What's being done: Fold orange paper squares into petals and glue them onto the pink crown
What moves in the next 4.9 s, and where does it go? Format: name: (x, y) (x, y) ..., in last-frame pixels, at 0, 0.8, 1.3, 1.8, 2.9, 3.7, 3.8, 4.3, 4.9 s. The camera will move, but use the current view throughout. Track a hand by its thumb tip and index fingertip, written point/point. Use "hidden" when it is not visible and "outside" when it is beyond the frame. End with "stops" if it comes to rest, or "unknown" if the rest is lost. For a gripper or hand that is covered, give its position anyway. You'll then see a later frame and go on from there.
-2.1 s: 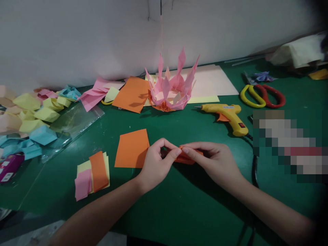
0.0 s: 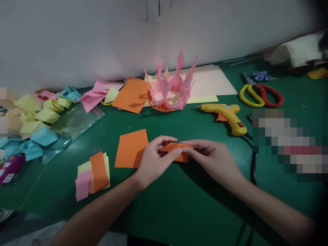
folded orange paper petal: (177, 151) (177, 152) (176, 144) (175, 138) (176, 144) (176, 148) (177, 148) (179, 150) (183, 158)
left hand: (181, 149)/(178, 144) (175, 143)/(174, 144) (175, 146)/(171, 147) (172, 143)/(166, 137) (177, 147)/(175, 150) (179, 148)/(174, 145) (179, 150)/(175, 145) (180, 153)/(181, 148) (180, 158)/(184, 157)
right hand: (182, 148)/(178, 146) (185, 145)/(182, 148) (184, 151)/(181, 137) (185, 145)/(187, 140) (187, 147)/(183, 145) (189, 150)/(191, 155) (187, 149)/(199, 152) (187, 149)/(182, 149) (187, 150)/(181, 150)

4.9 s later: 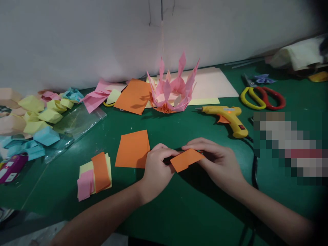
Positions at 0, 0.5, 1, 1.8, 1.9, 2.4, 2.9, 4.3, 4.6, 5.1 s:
folded orange paper petal: (186, 159) (185, 157) (181, 151) (186, 153) (187, 154) (188, 151) (193, 148) (190, 152) (188, 152) (188, 155)
left hand: (182, 159)/(186, 158) (186, 160)/(182, 163) (184, 152)/(175, 161) (167, 148)/(180, 148) (166, 149)/(179, 150) (180, 151)/(183, 148) (179, 153)/(186, 154) (180, 150)/(177, 151) (177, 148)/(173, 153) (178, 152)/(175, 154)
right hand: (189, 152)/(183, 151) (189, 152)/(181, 151) (181, 151)/(182, 157) (184, 147)/(190, 161) (184, 146)/(191, 162) (185, 147)/(180, 146) (190, 140)/(185, 138) (188, 155)/(182, 143) (182, 157)/(176, 155) (183, 160)/(177, 153)

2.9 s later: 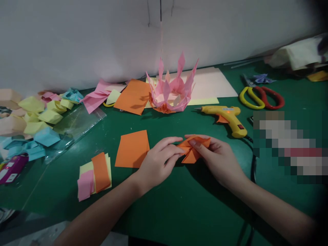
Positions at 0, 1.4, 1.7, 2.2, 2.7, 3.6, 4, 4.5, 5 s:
folded orange paper petal: (193, 148) (189, 152) (187, 152) (187, 154) (188, 154) (196, 150) (196, 150) (197, 153) (196, 153)
left hand: (178, 153)/(186, 154) (180, 150)/(177, 151) (176, 148)/(172, 153) (178, 152)/(175, 154) (177, 150)/(174, 148) (181, 150)/(181, 148) (180, 151)/(182, 153) (181, 150)/(184, 152) (184, 157)/(180, 150)
right hand: (189, 140)/(184, 138) (187, 155)/(181, 143) (182, 157)/(175, 154) (183, 160)/(177, 153) (182, 158)/(177, 154) (185, 150)/(182, 150) (186, 150)/(181, 151) (190, 156)/(184, 153) (186, 154)/(182, 150)

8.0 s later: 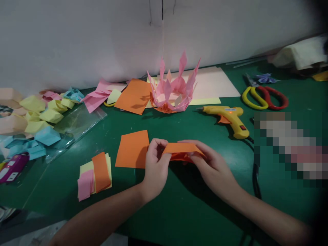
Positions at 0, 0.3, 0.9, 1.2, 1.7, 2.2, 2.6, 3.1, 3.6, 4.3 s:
folded orange paper petal: (183, 150) (188, 151) (188, 152) (187, 153) (187, 150) (183, 150) (182, 151) (181, 149) (177, 144) (175, 149)
left hand: (172, 150)/(168, 148) (184, 155)/(180, 152) (191, 159)/(188, 150) (182, 148)/(183, 143) (177, 146)/(177, 146) (176, 144)/(173, 135) (177, 142)/(176, 148) (174, 141)/(177, 139) (173, 138)/(170, 132) (162, 148)/(172, 153)
right hand: (186, 150)/(178, 146) (191, 147)/(184, 147) (193, 148)/(182, 144) (195, 142)/(188, 137) (198, 143)/(191, 145) (194, 142)/(189, 134) (190, 143)/(186, 142) (189, 143)/(186, 144) (191, 143)/(187, 145) (186, 157)/(180, 157)

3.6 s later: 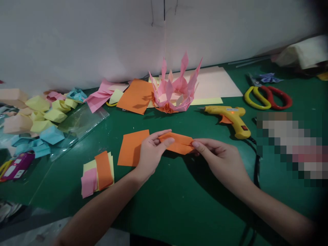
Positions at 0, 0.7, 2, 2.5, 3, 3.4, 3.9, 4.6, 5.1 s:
folded orange paper petal: (178, 143) (176, 149) (187, 156) (182, 155) (183, 157) (183, 156) stops
left hand: (174, 137)/(171, 131) (164, 147)/(174, 152) (186, 188)/(186, 159) (184, 182)/(176, 157) (176, 167)/(175, 170) (178, 167)/(176, 169) (176, 158)/(176, 158) (172, 169)/(180, 161) (169, 172)/(179, 165)
right hand: (192, 142)/(188, 144) (187, 157)/(181, 156) (193, 166)/(183, 149) (194, 164)/(185, 155) (195, 164)/(190, 162) (195, 163)/(193, 163) (192, 155)/(197, 161) (191, 155)/(197, 161) (194, 160)/(182, 161)

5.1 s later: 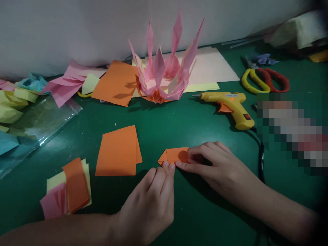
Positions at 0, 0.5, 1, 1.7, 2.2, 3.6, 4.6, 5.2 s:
folded orange paper petal: (178, 156) (179, 157) (178, 157) (181, 161) stops
left hand: (163, 182)/(175, 170) (165, 184)/(176, 169) (169, 182)/(179, 167) (167, 181)/(179, 164) (157, 177)/(174, 159) (163, 179)/(177, 163) (169, 184)/(180, 167) (166, 186)/(177, 170)
right hand: (194, 163)/(178, 165) (211, 163)/(200, 169) (188, 153)/(182, 149) (195, 154)/(186, 160) (196, 156)/(184, 159) (194, 165)/(181, 158) (199, 173)/(183, 165) (203, 176)/(184, 160)

